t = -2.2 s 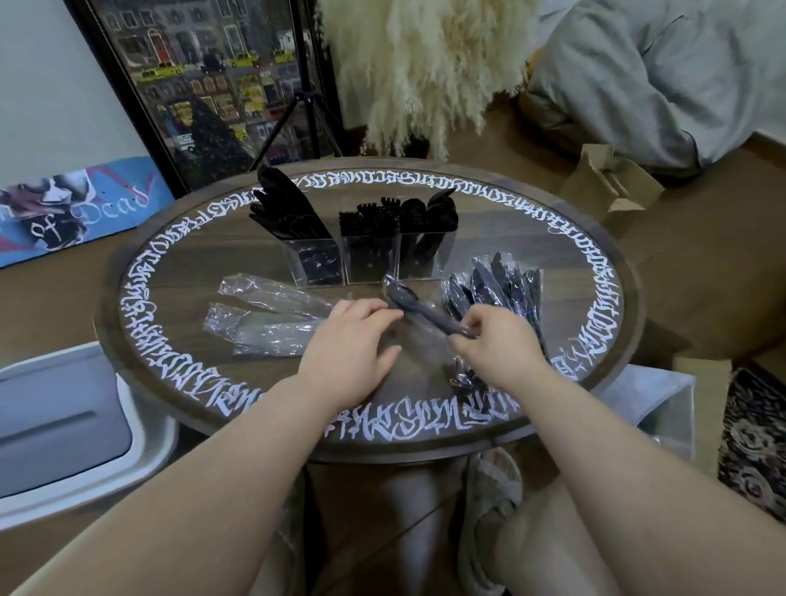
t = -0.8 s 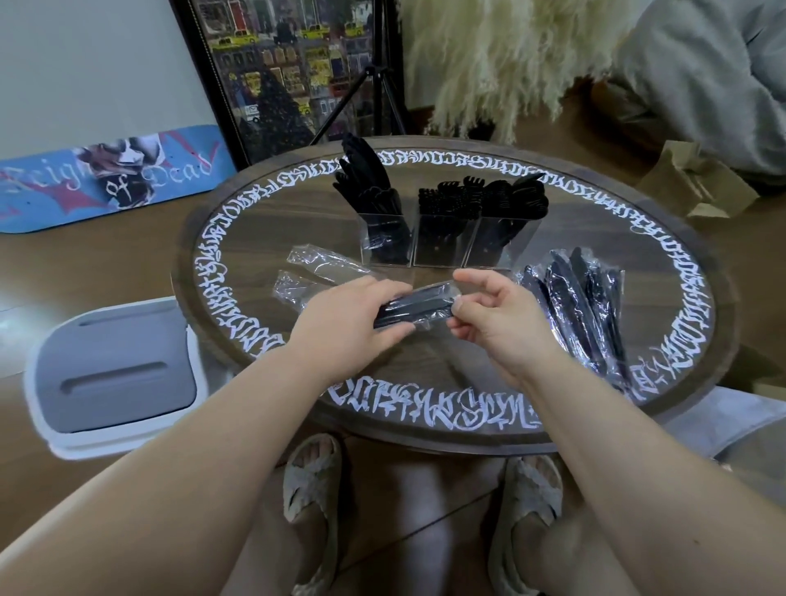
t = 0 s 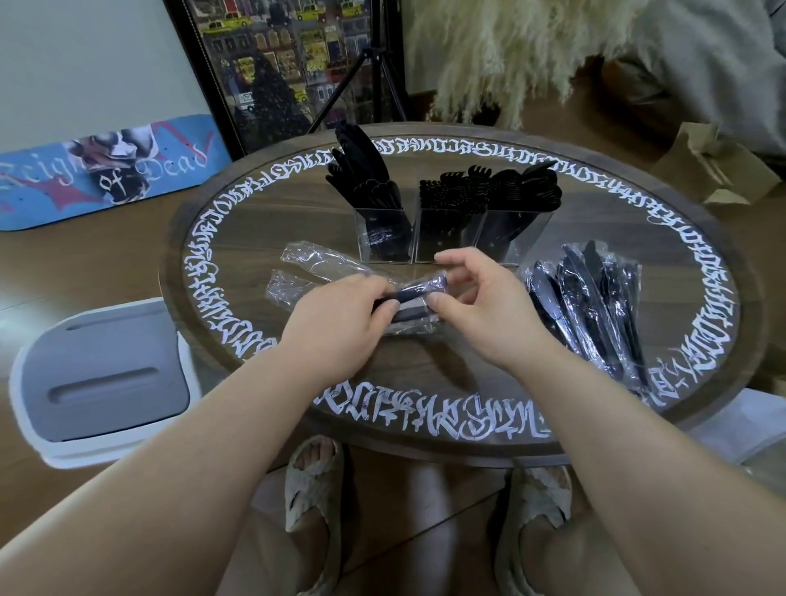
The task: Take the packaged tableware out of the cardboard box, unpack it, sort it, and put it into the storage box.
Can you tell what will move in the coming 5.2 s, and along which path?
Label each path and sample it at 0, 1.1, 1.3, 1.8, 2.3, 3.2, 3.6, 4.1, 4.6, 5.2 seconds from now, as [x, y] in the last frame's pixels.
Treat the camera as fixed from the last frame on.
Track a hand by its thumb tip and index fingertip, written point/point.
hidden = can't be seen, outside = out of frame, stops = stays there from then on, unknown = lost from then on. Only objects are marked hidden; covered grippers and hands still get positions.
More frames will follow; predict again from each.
clear plastic cutlery wrapper: [399, 296] [400, 301] [401, 295] [401, 294] [400, 304] [397, 290] [386, 287] [347, 281] [339, 307] [395, 290]
black plastic knife: hidden hidden hidden hidden hidden [409, 289] [406, 285] [426, 287] [457, 294] [494, 249]
black plastic fork: hidden hidden hidden hidden hidden hidden hidden [426, 288] [456, 295] [494, 252]
black plastic spoon: hidden hidden hidden hidden hidden hidden hidden [426, 289] [456, 297] [494, 252]
left hand: [395, 295]/[396, 291] [400, 299]/[393, 292] [396, 292]/[387, 286] [398, 292]/[389, 285] [407, 307]/[398, 291] [340, 279]/[355, 273] [336, 272]/[349, 260] [315, 286]/[326, 261] [406, 323]/[403, 282] [418, 320]/[403, 293]
right hand: [429, 294]/[426, 264] [444, 276]/[450, 284] [483, 274]/[478, 259] [447, 287]/[434, 285] [433, 287]/[428, 285] [468, 274]/[461, 269] [468, 279]/[466, 273] [479, 285]/[478, 278] [494, 287]/[491, 283] [553, 261]/[562, 254]

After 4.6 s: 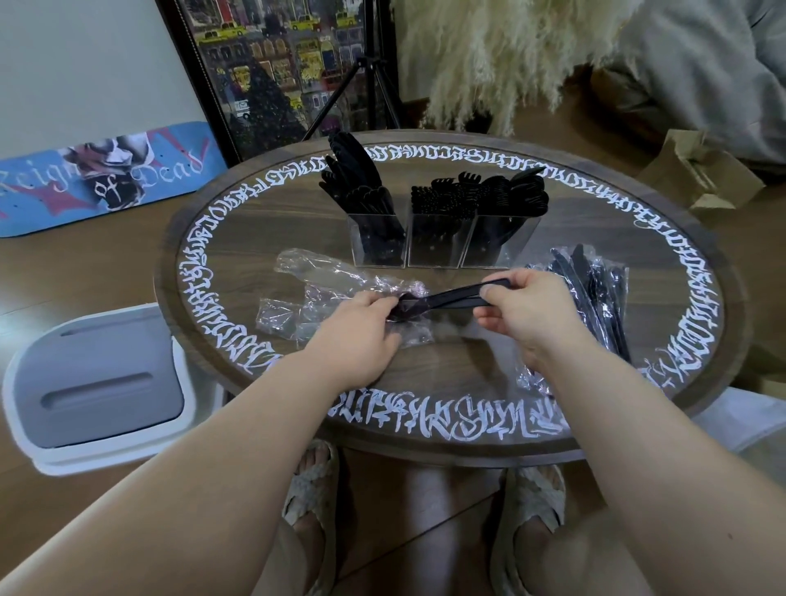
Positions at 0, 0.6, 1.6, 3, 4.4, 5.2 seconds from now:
clear plastic cutlery wrapper: [332, 310] [376, 293] [401, 302] stops
black plastic knife: [448, 297] [482, 253] [441, 314] [377, 126] hidden hidden
black plastic fork: [448, 299] [484, 255] [455, 323] [469, 288] [470, 267] [430, 164]
black plastic spoon: [448, 300] [484, 255] [457, 323] [469, 288] [471, 271] [510, 277]
left hand: [399, 326]/[396, 286] [411, 323]/[397, 297] [434, 282]/[441, 275] [358, 83]/[361, 39] [459, 230]/[480, 195] [431, 153]/[424, 153]
right hand: [484, 290]/[481, 286] [541, 264]/[549, 257] [437, 283]/[426, 255] [483, 226]/[474, 223] [480, 218]/[469, 213] [530, 206]/[524, 198]

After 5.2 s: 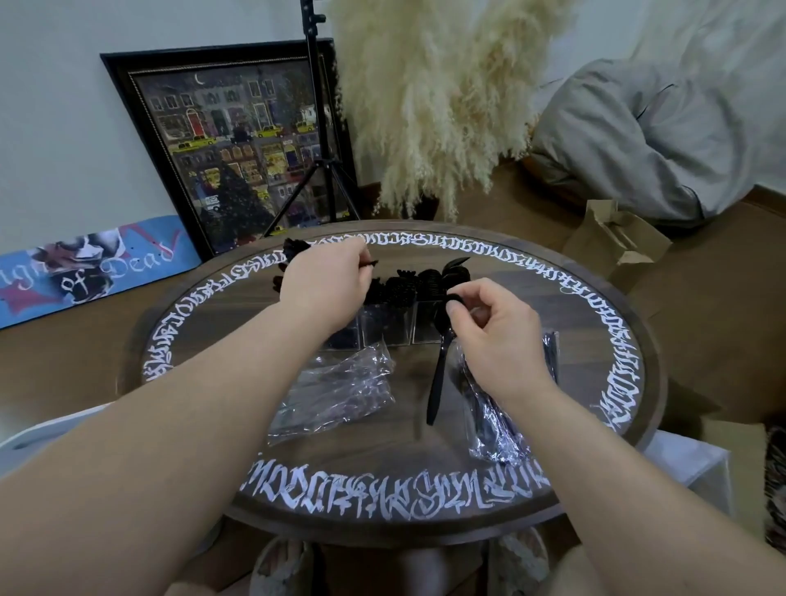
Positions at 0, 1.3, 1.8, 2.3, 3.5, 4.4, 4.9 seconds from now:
clear plastic cutlery wrapper: hidden hidden [552, 374] [556, 370] [351, 412] [362, 411] [357, 414]
left hand: [368, 258]/[364, 256] [430, 333]/[438, 305] [470, 446]/[479, 392] [486, 440]/[491, 383] [324, 402]/[309, 404] [361, 405]/[339, 416] [358, 405]/[338, 417]
right hand: [449, 301]/[442, 297] [507, 314]/[492, 293] [552, 396]/[567, 382] [551, 385]/[563, 392] [416, 400]/[404, 402] [377, 403]/[371, 407] [377, 394]/[369, 403]

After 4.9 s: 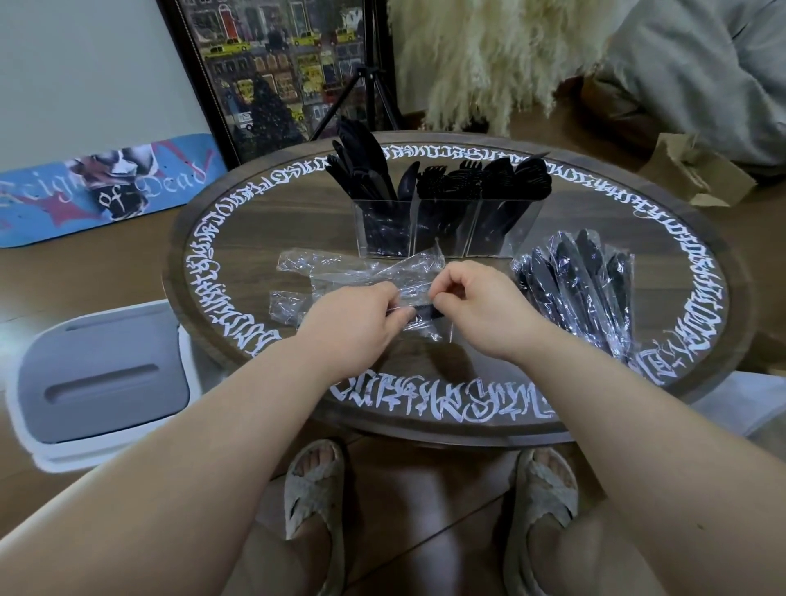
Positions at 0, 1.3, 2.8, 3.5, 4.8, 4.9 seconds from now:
clear plastic cutlery wrapper: [411, 312] [414, 295] [414, 288] [402, 293] [386, 275] [376, 273]
black plastic knife: hidden hidden [430, 284] [418, 290] [423, 271] [433, 267]
left hand: [414, 301]/[391, 314] [413, 288]/[392, 290] [409, 278]/[394, 298] [383, 251]/[380, 265] [375, 257]/[351, 285] [363, 253]/[338, 281]
right hand: [435, 293]/[427, 300] [468, 288]/[467, 304] [457, 275]/[451, 285] [459, 272]/[456, 277] [482, 259]/[476, 261] [498, 257]/[494, 258]

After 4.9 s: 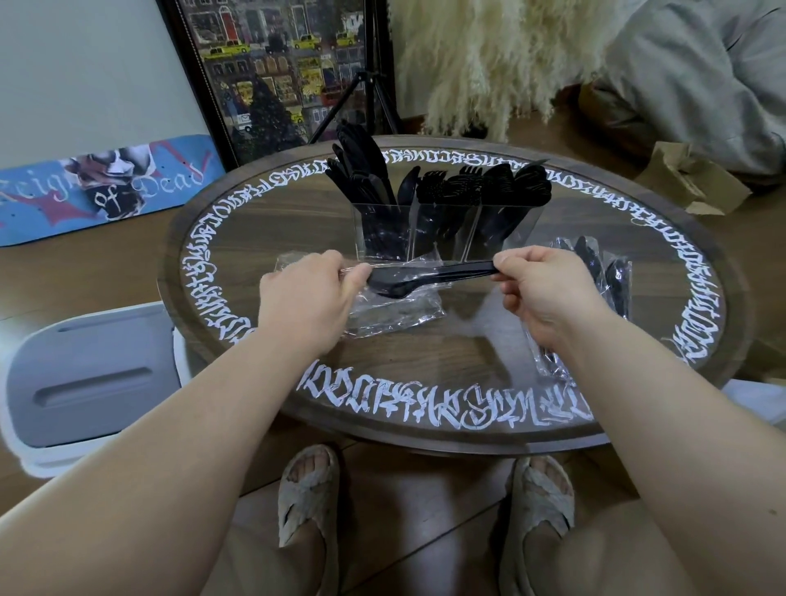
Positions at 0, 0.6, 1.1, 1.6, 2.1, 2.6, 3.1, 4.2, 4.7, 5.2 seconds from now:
clear plastic cutlery wrapper: [375, 278] [331, 312] [396, 295] stops
black plastic knife: [432, 272] [463, 278] [456, 259] [457, 288] [434, 255] [420, 253] [384, 120] hidden hidden hidden
black plastic fork: [435, 275] [465, 280] [465, 275] [464, 302] [475, 304] [506, 272] [496, 211] [488, 226] [445, 72] hidden
black plastic spoon: [435, 278] [465, 282] [464, 287] [467, 307] [478, 304] [513, 269] [502, 207] [494, 229] [513, 220] [549, 214]
left hand: [362, 257]/[336, 285] [402, 319]/[400, 287] [429, 238]/[412, 261] [444, 253]/[428, 255] [421, 224]/[407, 229] [412, 231]/[409, 240] [368, 83]/[376, 78] [471, 191]/[476, 181] [424, 18]/[432, 2] [439, 150]/[445, 140]
right hand: [498, 262]/[494, 264] [529, 262]/[522, 263] [518, 284]/[520, 284] [478, 303]/[473, 303] [469, 313]/[460, 311] [507, 274]/[495, 267] [495, 168]/[476, 175] [482, 191]/[468, 184] [520, 176]/[519, 162] [546, 169]/[540, 161]

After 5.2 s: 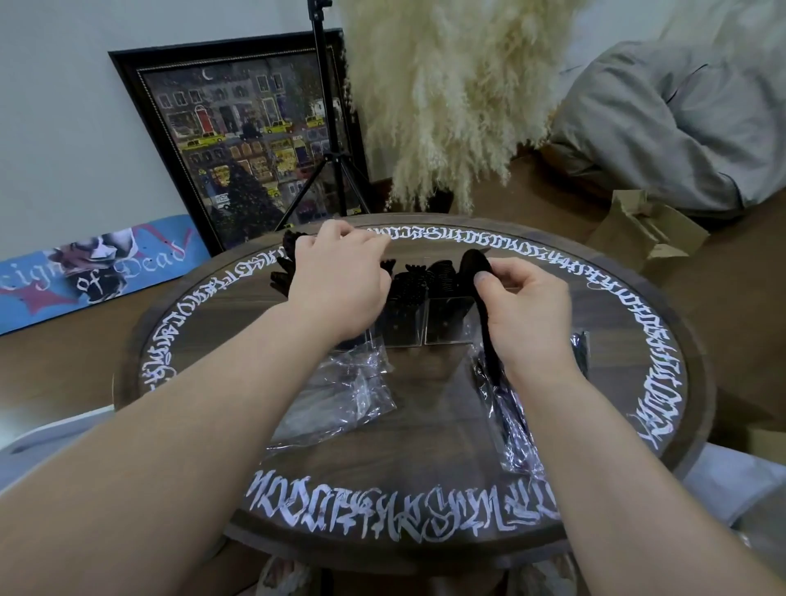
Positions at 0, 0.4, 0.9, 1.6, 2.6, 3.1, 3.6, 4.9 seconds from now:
black plastic spoon: [484, 317] [447, 289] [435, 239] [456, 265] hidden hidden hidden hidden
wrapped black cutlery set: hidden hidden hidden hidden hidden [550, 389] [551, 389] [407, 417]
left hand: [377, 258]/[386, 242] [433, 237]/[437, 239] [430, 191]/[434, 189] [449, 245]/[448, 251] [497, 298]/[495, 285] [546, 434]/[535, 359] [542, 434]/[533, 359] [401, 419]/[390, 399]
right hand: [477, 272]/[468, 270] [466, 272]/[463, 268] [483, 299]/[483, 265] [486, 297]/[484, 262] [517, 310]/[522, 273] [566, 403]/[576, 388] [540, 419]/[563, 420] [429, 401]/[418, 401]

